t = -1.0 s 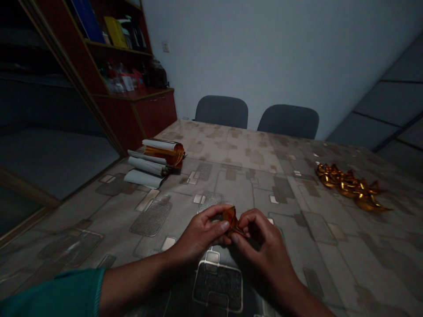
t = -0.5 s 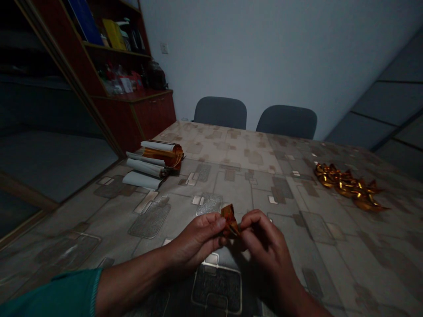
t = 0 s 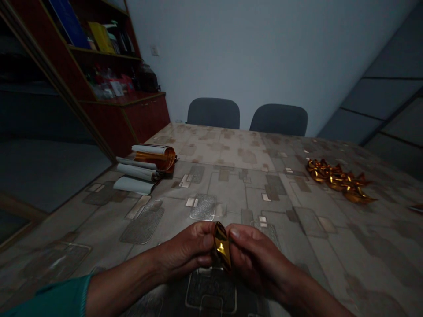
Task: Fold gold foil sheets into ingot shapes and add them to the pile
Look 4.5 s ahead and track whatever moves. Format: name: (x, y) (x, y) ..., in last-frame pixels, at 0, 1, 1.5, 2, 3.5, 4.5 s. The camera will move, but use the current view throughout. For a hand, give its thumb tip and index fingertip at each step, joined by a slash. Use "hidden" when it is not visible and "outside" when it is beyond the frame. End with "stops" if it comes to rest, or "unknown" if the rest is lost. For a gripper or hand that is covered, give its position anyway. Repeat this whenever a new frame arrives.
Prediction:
folded gold foil piece: (222, 246) (226, 240) (227, 231) (225, 225) (225, 231) (234, 220)
right hand: (230, 229)/(227, 249) (227, 241)/(219, 248) (226, 240)/(217, 244) (229, 232)/(221, 242) (229, 238)/(230, 231) (228, 232)/(234, 228)

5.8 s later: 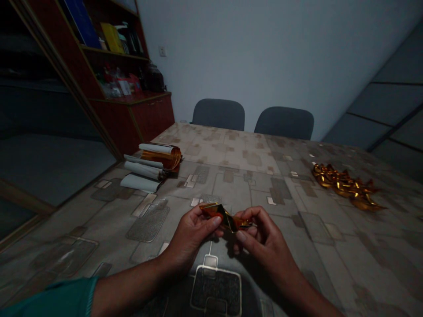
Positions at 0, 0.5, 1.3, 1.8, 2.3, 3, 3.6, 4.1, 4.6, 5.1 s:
folded gold foil piece: (226, 219) (228, 225) (229, 229) (227, 225) (226, 222) (222, 220) (222, 220) (232, 235) (231, 239) (230, 243)
left hand: (225, 219)/(220, 214) (224, 226)/(221, 217) (225, 233)/(221, 232) (230, 232)/(219, 226) (228, 224)/(219, 219) (227, 220)/(220, 217) (229, 226)/(224, 220) (238, 245)/(219, 232) (236, 241)/(223, 236) (231, 242)/(227, 235)
right hand: (236, 235)/(242, 223) (234, 243)/(236, 221) (235, 237)/(236, 237) (236, 230)/(241, 235) (234, 234)/(232, 226) (232, 233)/(235, 237) (229, 236)/(232, 242) (233, 230)/(237, 239) (243, 220)/(235, 214) (242, 229)/(234, 212)

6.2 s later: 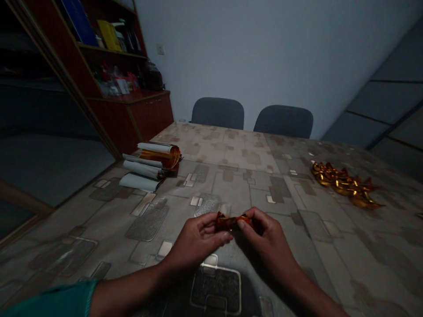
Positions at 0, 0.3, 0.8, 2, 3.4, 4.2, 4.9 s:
folded gold foil piece: (231, 223) (233, 222) (228, 229) (226, 226) (229, 219) (230, 244) (230, 253)
left hand: (232, 228)/(231, 225) (227, 222)/(228, 223) (230, 231)/(231, 222) (230, 231)/(232, 220) (227, 221)/(229, 221) (229, 238)/(243, 238) (229, 248)/(238, 255)
right hand: (238, 222)/(241, 229) (246, 216)/(237, 210) (239, 236)/(240, 241) (233, 236)/(241, 230) (235, 231)/(238, 237) (241, 234)/(233, 230) (233, 253)/(233, 237)

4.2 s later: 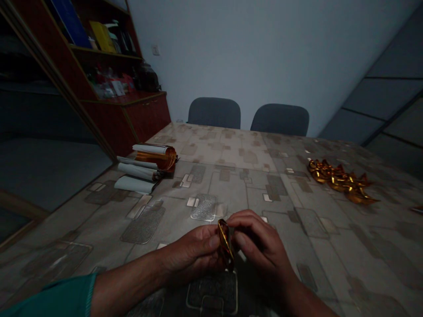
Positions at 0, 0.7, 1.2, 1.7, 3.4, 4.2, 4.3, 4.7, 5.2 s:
folded gold foil piece: (225, 244) (226, 253) (227, 257) (227, 254) (227, 258) (227, 248) (227, 246) stops
left hand: (223, 238)/(238, 237) (224, 248)/(234, 254) (225, 251)/(229, 253) (223, 248)/(228, 249) (224, 247)/(224, 250) (227, 242)/(237, 246) (227, 242)/(238, 245) (227, 243)/(229, 245) (225, 238)/(229, 230)
right hand: (236, 233)/(228, 230) (228, 253)/(229, 237) (228, 256)/(231, 248) (231, 252)/(234, 250) (229, 248)/(230, 255) unknown

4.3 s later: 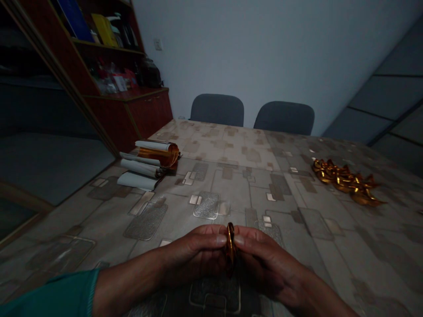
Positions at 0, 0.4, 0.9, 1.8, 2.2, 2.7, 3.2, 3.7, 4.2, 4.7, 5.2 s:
folded gold foil piece: (231, 245) (232, 245) (233, 244) (232, 242) (231, 246) (227, 245) (227, 246) (233, 239) (231, 242) (237, 239) (236, 243)
left hand: (231, 241)/(241, 245) (231, 242)/(233, 244) (229, 237)/(232, 229) (228, 232)/(229, 226) (231, 241)/(223, 236) (232, 237)/(218, 235) (234, 242)/(219, 235) (228, 236)/(225, 232) (232, 239)/(221, 234) (227, 234)/(229, 232) (231, 243)/(228, 232)

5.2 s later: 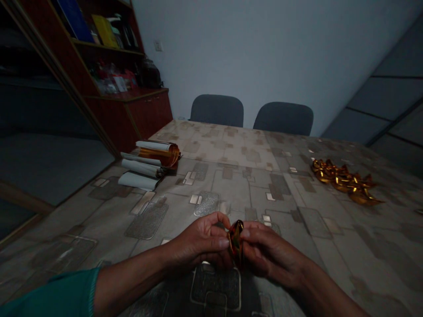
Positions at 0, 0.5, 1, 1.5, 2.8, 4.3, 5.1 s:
folded gold foil piece: (236, 241) (234, 244) (234, 241) (233, 244) (228, 221) stops
left hand: (231, 242)/(228, 231) (232, 236)/(230, 226) (232, 243)/(225, 233) (232, 249)/(226, 231) (230, 226)/(225, 216) (225, 229)/(226, 219) (225, 220)/(226, 212)
right hand: (239, 233)/(243, 242) (236, 233)/(232, 242) (235, 233)/(237, 243) (233, 236)/(234, 246) (237, 227)/(233, 229) (233, 230)/(236, 230) (237, 230)/(238, 232)

